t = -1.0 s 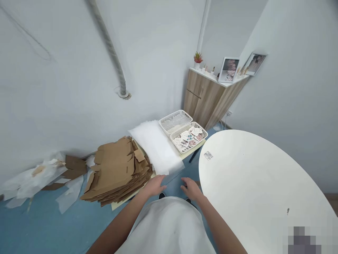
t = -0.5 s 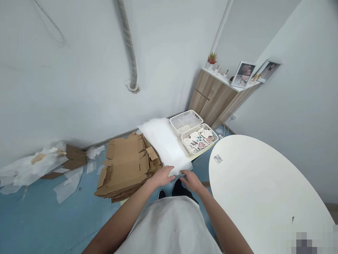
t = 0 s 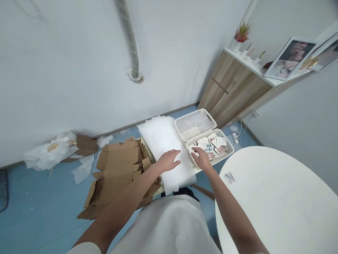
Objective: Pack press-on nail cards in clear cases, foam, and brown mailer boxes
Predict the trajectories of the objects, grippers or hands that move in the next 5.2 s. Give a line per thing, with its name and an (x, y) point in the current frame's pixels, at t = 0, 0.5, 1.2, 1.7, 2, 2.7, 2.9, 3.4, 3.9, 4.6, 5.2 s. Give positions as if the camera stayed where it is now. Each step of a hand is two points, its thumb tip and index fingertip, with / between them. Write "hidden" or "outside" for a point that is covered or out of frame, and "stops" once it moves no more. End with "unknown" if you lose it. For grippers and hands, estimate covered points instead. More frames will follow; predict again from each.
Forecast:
small clear plastic hinged case: hidden hidden (189, 128) (191, 158) (206, 204) outside outside outside outside outside outside
left hand: (180, 161)/(181, 152) (188, 135)/(188, 127) (186, 136)/(188, 127) (186, 154)/(184, 146) (202, 197)/(201, 191) outside outside outside outside outside outside
right hand: (192, 154)/(191, 148) (190, 128)/(190, 122) (192, 130)/(190, 127) (199, 157)/(196, 151) (224, 206)/(218, 193) outside outside outside outside outside outside

